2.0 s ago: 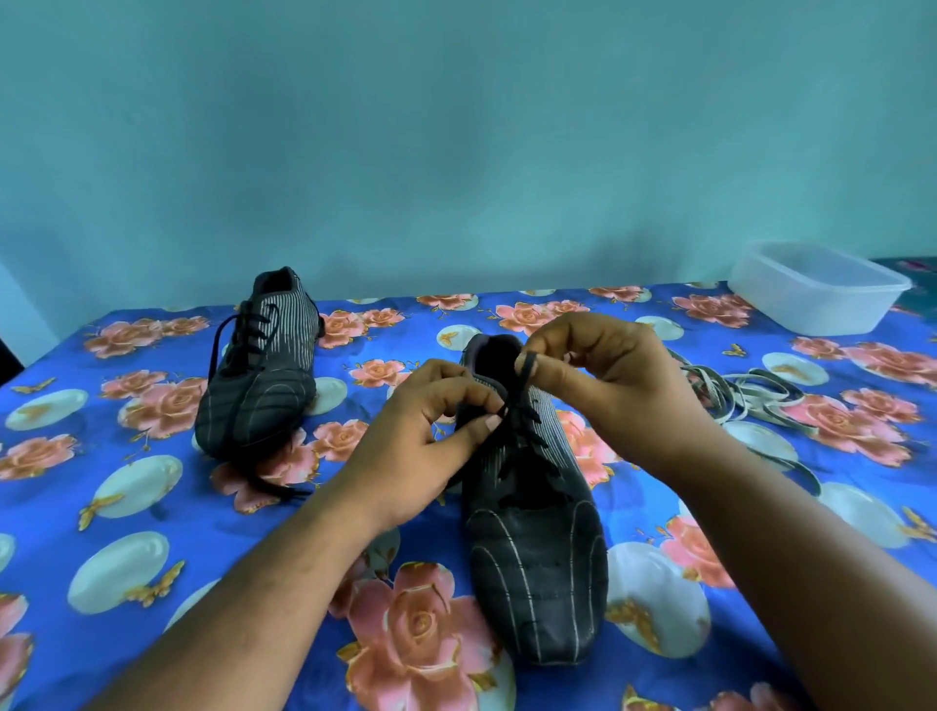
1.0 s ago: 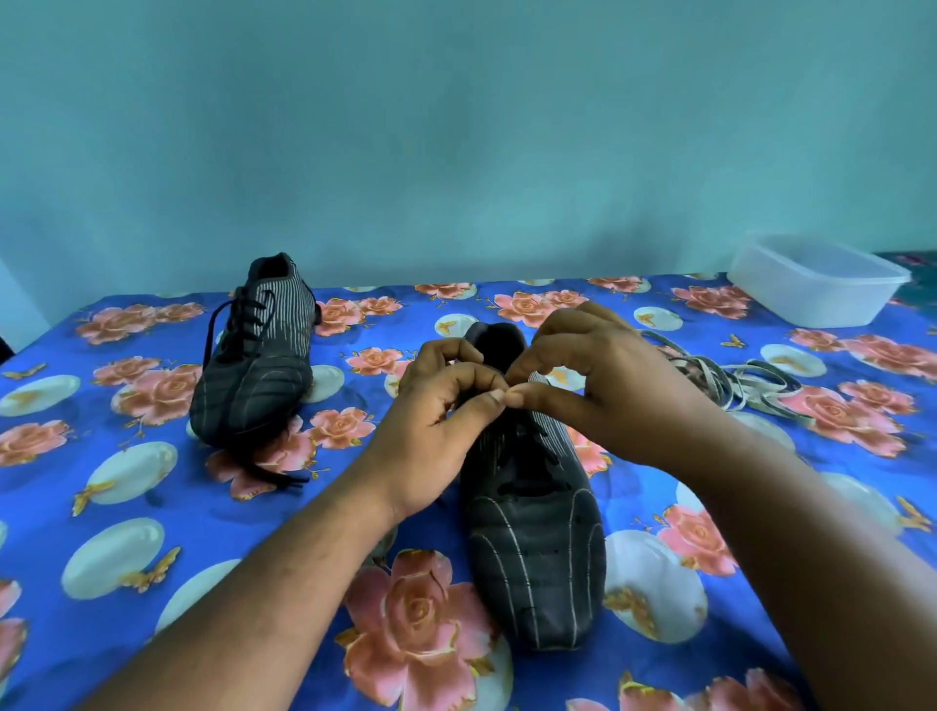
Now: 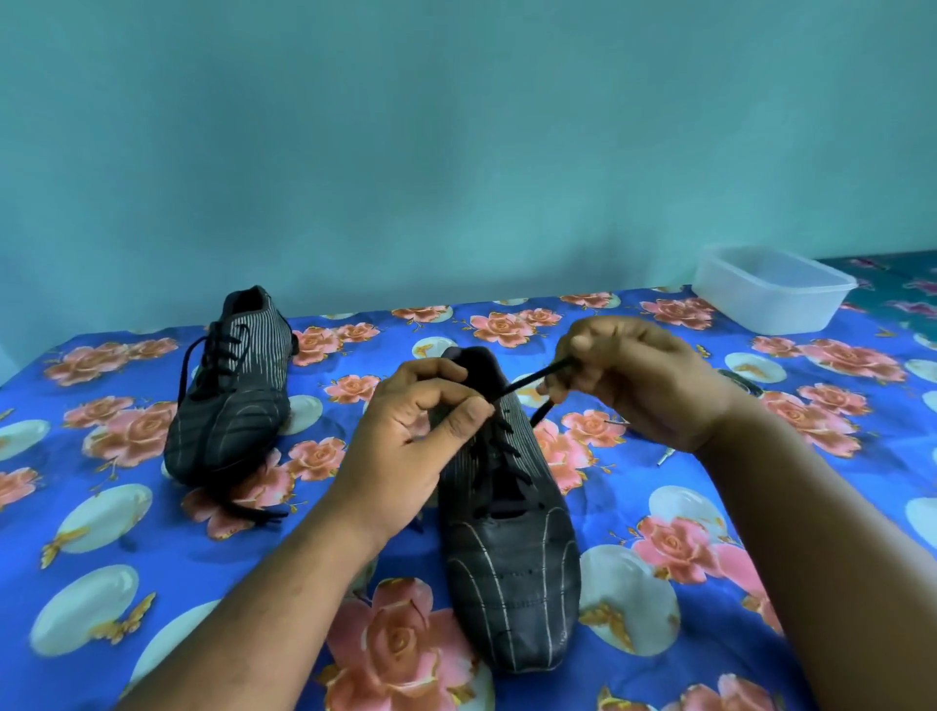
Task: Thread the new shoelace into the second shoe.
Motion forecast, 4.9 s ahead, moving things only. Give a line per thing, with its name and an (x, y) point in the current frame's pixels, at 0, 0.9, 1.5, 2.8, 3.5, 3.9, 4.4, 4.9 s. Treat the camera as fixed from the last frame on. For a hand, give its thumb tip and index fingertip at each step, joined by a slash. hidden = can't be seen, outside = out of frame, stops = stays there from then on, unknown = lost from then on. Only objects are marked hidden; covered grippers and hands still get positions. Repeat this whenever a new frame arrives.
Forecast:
black shoelace: (501, 418) (495, 433) (494, 430) (492, 439) (492, 437) (496, 437) (499, 433) (494, 441)
left hand: (492, 406)/(492, 409) (493, 410)/(499, 395) (496, 401)/(495, 385) (487, 396)/(485, 397) (487, 404)/(498, 395) (496, 406)/(498, 399) (444, 395)/(467, 386) (448, 403)/(438, 411)
right hand: (567, 346)/(586, 376) (510, 380)/(521, 398) (501, 397)/(505, 405) (510, 399)/(485, 389) (509, 405)/(501, 383) (516, 413)/(517, 408) (590, 347)/(589, 355) (529, 413)/(528, 396)

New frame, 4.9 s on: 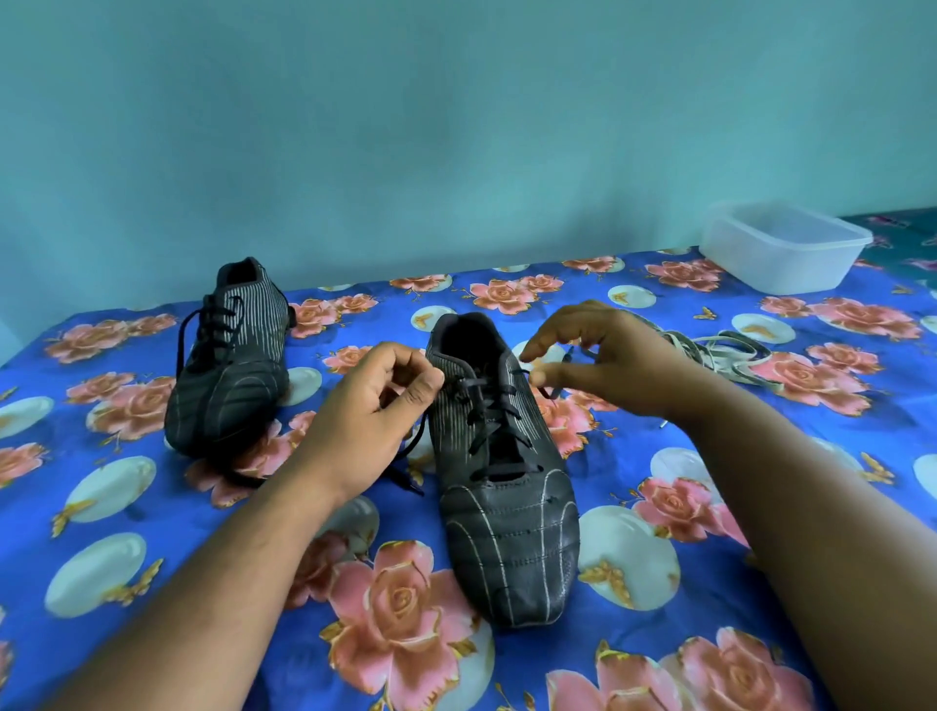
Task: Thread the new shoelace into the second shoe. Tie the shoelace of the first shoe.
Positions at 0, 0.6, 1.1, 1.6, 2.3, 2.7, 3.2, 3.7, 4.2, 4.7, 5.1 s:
black shoe with white stripes: (230, 361) (230, 361) (230, 361) (230, 361) (230, 361) (230, 361) (230, 361) (230, 361) (217, 358) (263, 378) (357, 448)
black shoelace: (493, 406) (494, 401) (493, 394) (497, 400) (494, 401) (497, 409) (498, 411) (526, 401) stops
left hand: (445, 369)/(436, 377) (433, 384)/(423, 401) (428, 377)/(430, 390) (433, 498)/(466, 516) (492, 671)/(506, 648) (491, 665)/(500, 633) (525, 663)/(526, 686) (295, 568)/(292, 594) (165, 411)/(154, 414) (222, 421)/(245, 408) (330, 543)/(341, 482)
right hand: (529, 377)/(528, 361) (552, 336)/(558, 332) (547, 326)/(551, 330) (582, 414)/(605, 466) (554, 567)/(554, 559) (619, 682)/(587, 707) outside/(576, 685) (351, 577)/(392, 590) (192, 407)/(261, 388) (232, 434)/(263, 411) (330, 563)/(385, 480)

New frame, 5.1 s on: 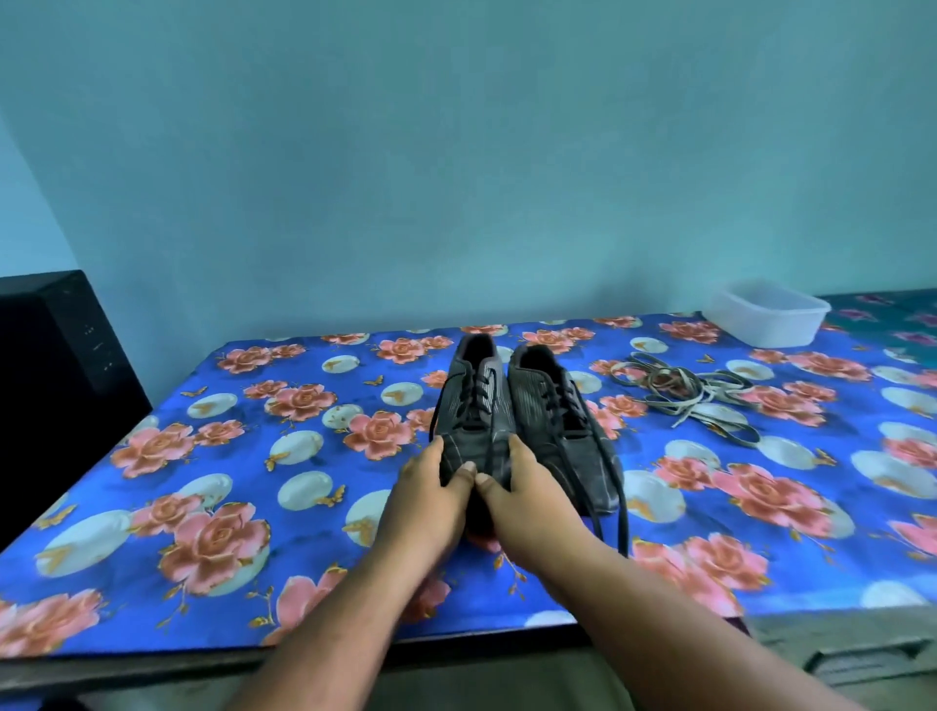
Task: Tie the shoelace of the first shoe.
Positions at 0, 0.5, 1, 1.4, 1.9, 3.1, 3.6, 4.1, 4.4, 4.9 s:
black shoe with white stripes: (564, 428) (564, 428) (564, 428) (564, 428) (564, 428) (581, 423) (576, 419) (565, 417) (554, 408) (554, 408)
black shoe with white stripes: (474, 418) (493, 418) (500, 425) (504, 426) (504, 426) (505, 421) (500, 423) (496, 424) (494, 422) (499, 432)
black shoelace: (476, 393) (476, 393) (493, 399) (507, 405) (502, 408) (496, 404) stops
left hand: (471, 461)/(460, 442) (509, 468)/(479, 441) (449, 486)/(429, 480) (476, 485)/(482, 495) (543, 539)/(545, 529) (528, 483)/(468, 428) (523, 479)/(468, 426) (518, 458)/(466, 426) (463, 396)/(454, 376) (458, 376)/(476, 364)
right hand: (472, 472)/(492, 438) (526, 471)/(534, 433) (523, 474)/(562, 499) (554, 491)/(579, 520) (545, 511)/(556, 523) (571, 490)/(610, 434) (578, 498)/(605, 438) (572, 462)/(579, 444) (507, 387)/(506, 387) (494, 389)/(495, 388)

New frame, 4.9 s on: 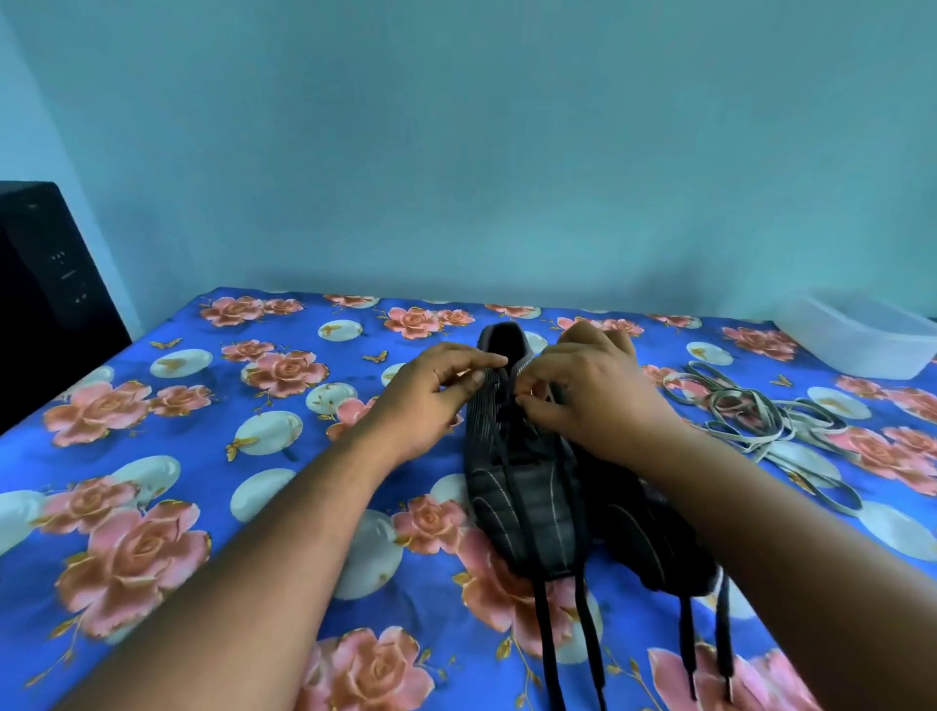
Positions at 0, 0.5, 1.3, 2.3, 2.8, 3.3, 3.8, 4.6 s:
black shoelace: (515, 413) (517, 415) (518, 423) (523, 421) (544, 400) (518, 421) (511, 418) (501, 419)
left hand: (478, 373)/(503, 360) (488, 374)/(508, 362) (512, 398)/(514, 368) (513, 397)/(516, 367) (511, 396)/(514, 368) (485, 385)/(469, 411) (462, 398)/(439, 413) (449, 379)/(448, 363)
right hand: (524, 399)/(525, 398) (539, 392)/(538, 393) (524, 397)/(550, 406) (521, 386)/(544, 381) (663, 297)/(658, 330) (568, 386)/(522, 358) (568, 379)/(522, 356) (561, 380)/(523, 356)

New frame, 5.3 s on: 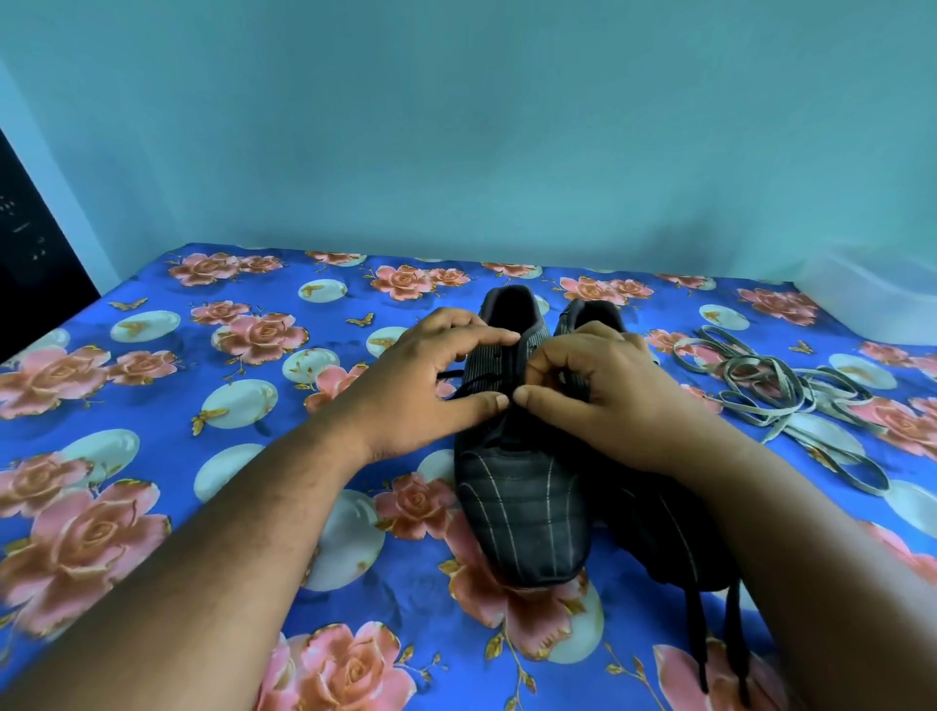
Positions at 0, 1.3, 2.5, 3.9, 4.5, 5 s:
black shoelace: (512, 403) (536, 386) (531, 395) (508, 392) (500, 388) (499, 389)
left hand: (501, 398)/(516, 335) (521, 415)/(515, 341) (510, 399)/(503, 344) (476, 366)/(450, 390) (455, 369)/(434, 380) (455, 372)/(435, 389)
right hand: (520, 393)/(537, 394) (538, 351)/(569, 387) (528, 346)/(538, 312) (563, 356)/(510, 317) (566, 346)/(517, 316) (565, 347)/(517, 316)

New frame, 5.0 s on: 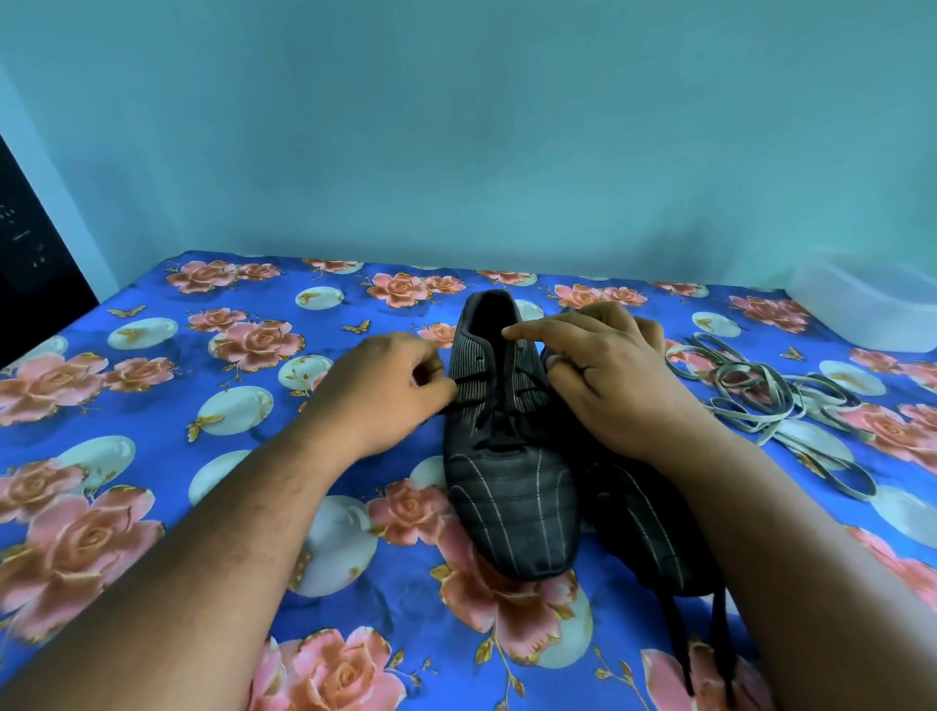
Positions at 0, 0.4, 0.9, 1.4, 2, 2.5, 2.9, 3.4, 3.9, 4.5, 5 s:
black shoe with white stripes: (507, 440) (507, 439) (507, 438) (506, 438) (507, 439) (506, 437) (506, 437) (506, 437) (506, 437) (466, 444) (377, 518)
black shoelace: (492, 396) (500, 403) (491, 397) (492, 397) (493, 399) (496, 407) (500, 402) (505, 397) (513, 390) (475, 412) (454, 556)
left hand: (448, 379)/(429, 395) (493, 376)/(474, 380) (438, 381)/(415, 397) (445, 382)/(421, 400) (457, 382)/(426, 397) (460, 378)/(446, 377) (453, 391)/(439, 402) (446, 390)/(421, 407) (478, 384)/(445, 400) (461, 394)/(464, 408) (350, 484)/(341, 418)
right hand: (555, 355)/(509, 324) (556, 355)/(509, 324) (557, 356)/(508, 325) (558, 358)/(508, 326) (557, 358)/(509, 325) (525, 398)/(534, 363) (546, 370)/(550, 373) (591, 311)/(594, 327) (677, 252)/(677, 291) (468, 357)/(482, 384) (498, 470)/(523, 512)

